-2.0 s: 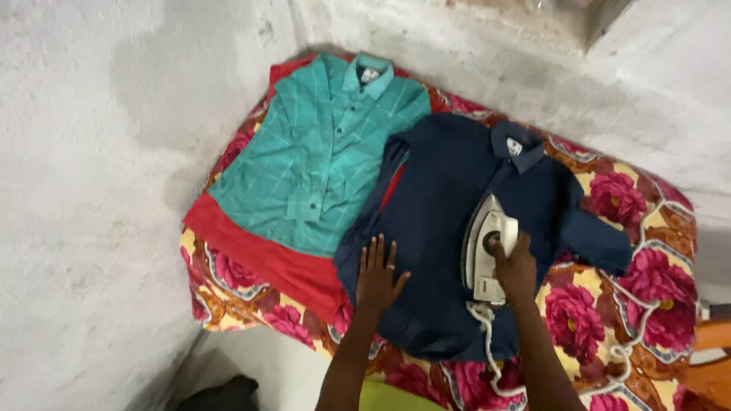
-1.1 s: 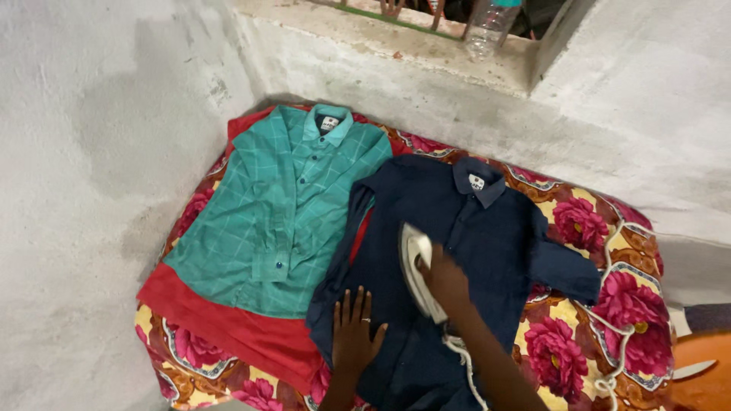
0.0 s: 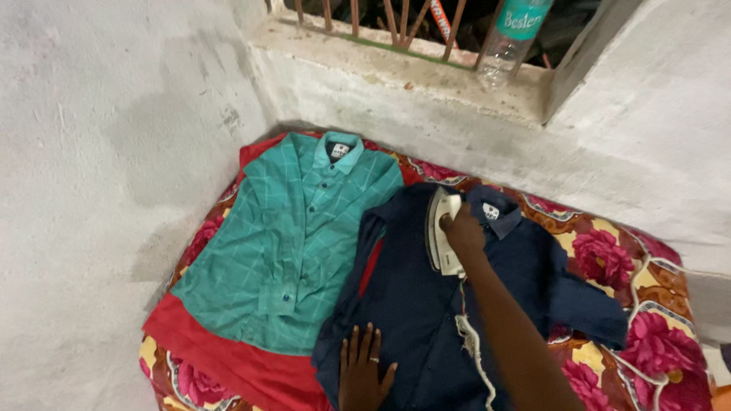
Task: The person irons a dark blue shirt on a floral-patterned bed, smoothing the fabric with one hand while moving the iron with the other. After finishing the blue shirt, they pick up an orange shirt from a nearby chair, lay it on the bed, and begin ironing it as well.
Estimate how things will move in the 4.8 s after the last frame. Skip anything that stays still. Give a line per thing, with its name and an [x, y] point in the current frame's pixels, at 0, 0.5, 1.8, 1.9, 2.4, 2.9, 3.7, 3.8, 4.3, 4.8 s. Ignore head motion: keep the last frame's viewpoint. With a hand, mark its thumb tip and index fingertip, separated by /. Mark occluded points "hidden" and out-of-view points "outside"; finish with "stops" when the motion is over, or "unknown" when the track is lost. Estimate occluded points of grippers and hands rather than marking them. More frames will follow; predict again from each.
white corded clothes iron: [445, 233] [426, 263] [410, 302] [411, 326] [410, 353] [404, 357] [416, 356] [413, 354] [408, 374] [432, 329]
left hand: [394, 362]/[375, 330] [397, 363]/[378, 331] [378, 364]/[368, 332] [369, 370]/[361, 338] [361, 387]/[349, 359] [356, 387]/[347, 358] [443, 373]/[402, 336] [440, 364]/[407, 322] [400, 387]/[414, 347] [419, 329]/[438, 294]
right hand: [444, 216]/[465, 212] [423, 250]/[441, 243] [407, 287]/[424, 271] [407, 301]/[423, 290] [403, 335]/[422, 314] [396, 340]/[412, 321] outside outside [467, 396]/[475, 363] [468, 397]/[476, 365]

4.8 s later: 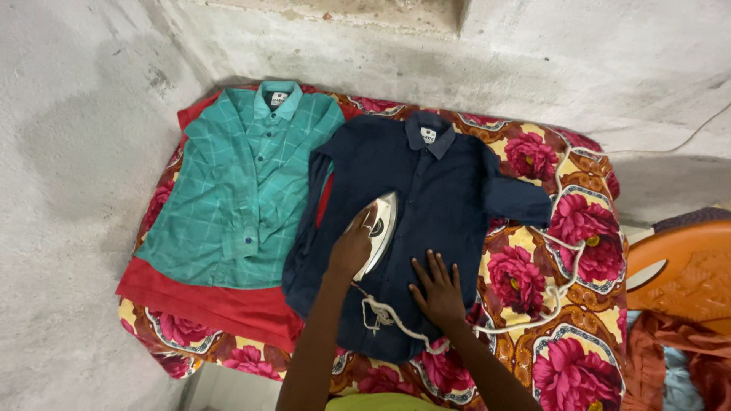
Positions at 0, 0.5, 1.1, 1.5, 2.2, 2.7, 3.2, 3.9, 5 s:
white corded clothes iron: [372, 235] [366, 248] [364, 224] [362, 223] [363, 242] [373, 210] [363, 239] [376, 184] [372, 187]
left hand: [362, 238]/[373, 204] [354, 254]/[360, 221] [354, 229]/[358, 193] [352, 227]/[356, 192] [348, 252]/[363, 216] [359, 215]/[370, 181] [361, 248]/[358, 213] [366, 183]/[373, 151] [365, 188]/[369, 154]

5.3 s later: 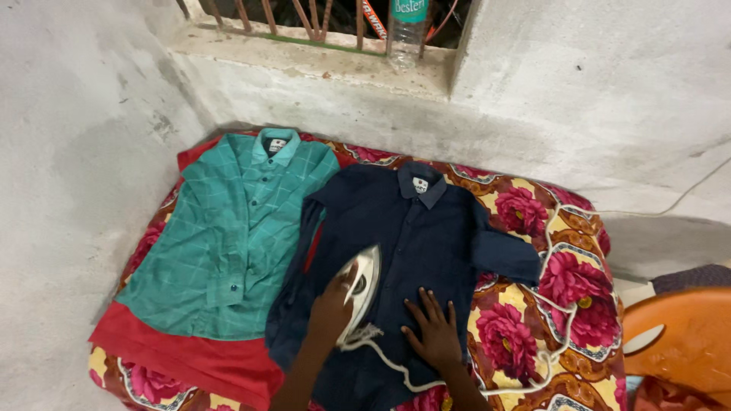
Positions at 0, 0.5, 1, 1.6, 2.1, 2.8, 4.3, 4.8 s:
white corded clothes iron: [358, 292] [338, 228] [348, 212] [333, 289] [340, 298] [342, 308] [437, 300] [453, 254]
left hand: [349, 299]/[353, 262] [338, 232]/[336, 204] [345, 210]/[346, 182] [330, 293]/[329, 260] [345, 291]/[329, 270] [310, 335]/[293, 314] [395, 360]/[386, 326] [398, 377]/[394, 341]
right hand: [404, 327]/[409, 299] [404, 323]/[408, 296] [404, 323]/[410, 297] [405, 327]/[410, 298] [394, 299]/[398, 285] [344, 322]/[340, 273] [443, 313]/[454, 271] [456, 259]/[468, 221]

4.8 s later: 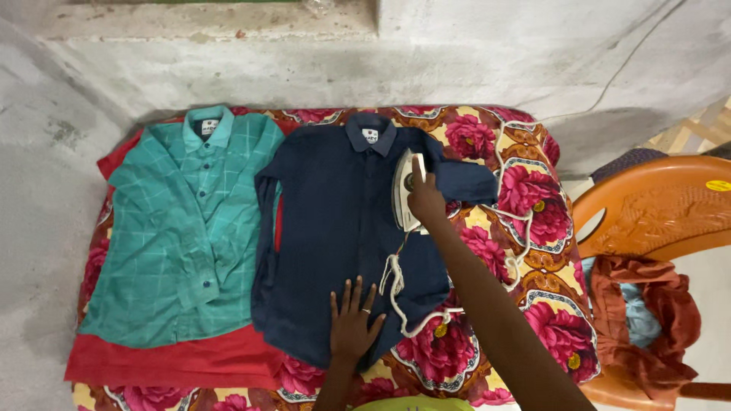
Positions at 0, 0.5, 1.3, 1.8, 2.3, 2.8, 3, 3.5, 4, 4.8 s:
white corded clothes iron: [411, 192] [418, 244] [415, 229] [413, 242] stops
left hand: [384, 314]/[373, 284] [391, 318]/[384, 288] [355, 285]/[350, 265] [252, 225]/[239, 217] [309, 252]/[290, 232] [300, 257]/[294, 252] [228, 237]/[227, 236] [324, 265]/[332, 258] [370, 287]/[329, 265] [346, 309]/[335, 290]
right hand: [415, 196]/[419, 157] [425, 259]/[427, 217] [423, 238]/[423, 195] [420, 254]/[419, 210] stops

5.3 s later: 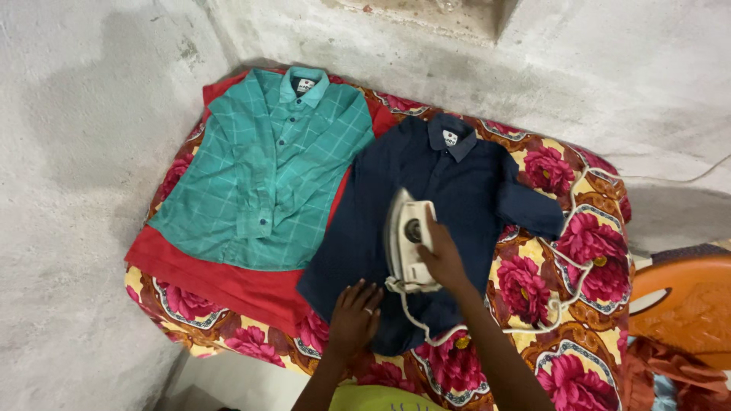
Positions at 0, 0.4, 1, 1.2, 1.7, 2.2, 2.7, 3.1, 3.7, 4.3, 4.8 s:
white corded clothes iron: [412, 241] [376, 214] [380, 230] [408, 244] [479, 271] [486, 277] [485, 276] [483, 272] [476, 274] [485, 233] [454, 231]
left hand: [379, 314]/[381, 297] [375, 320]/[378, 303] [369, 319]/[376, 302] [369, 315]/[375, 299] [471, 226]/[473, 210] [504, 230]/[511, 213] [493, 232]/[494, 230] [476, 181]/[469, 175] [409, 262]/[422, 252] [409, 259]/[408, 238] [394, 292]/[370, 272]
right hand: [420, 248]/[431, 208] [382, 222]/[381, 182] [384, 229]/[386, 189] [415, 249]/[428, 207] [478, 287]/[490, 246] [481, 289]/[493, 249] [483, 288]/[496, 246] [480, 288]/[490, 246] [476, 287]/[492, 247] [491, 246]/[518, 207] [450, 233]/[475, 199]

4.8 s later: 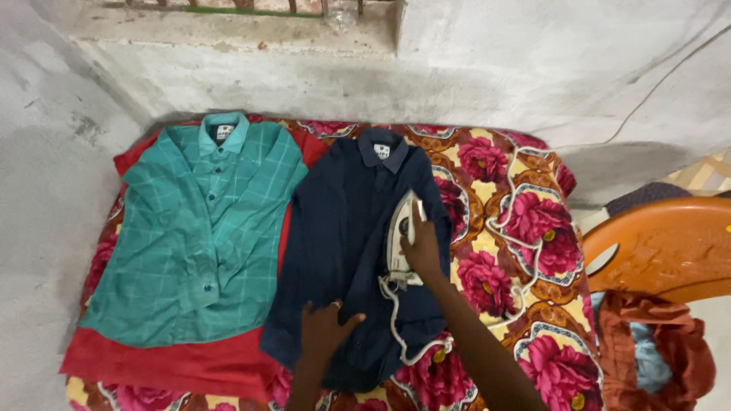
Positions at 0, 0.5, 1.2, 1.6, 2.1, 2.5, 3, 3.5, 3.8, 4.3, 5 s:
white corded clothes iron: [407, 236] [407, 229] [415, 207] [396, 244] [413, 205] [389, 241] [401, 217] [387, 243] [386, 263] [404, 209] [410, 226]
left hand: [363, 315]/[336, 299] [345, 325]/[319, 318] [330, 318]/[318, 318] [331, 318]/[317, 317] [330, 320]/[318, 321] [330, 315]/[318, 314] stops
right hand: [404, 239]/[417, 201] [401, 228]/[419, 192] [413, 203]/[431, 170] [390, 246]/[411, 213] [410, 199]/[431, 168] [384, 242]/[407, 210] [398, 214]/[416, 182] [385, 247]/[404, 211] [385, 264]/[399, 229] [400, 207]/[418, 172] [409, 227]/[425, 191]

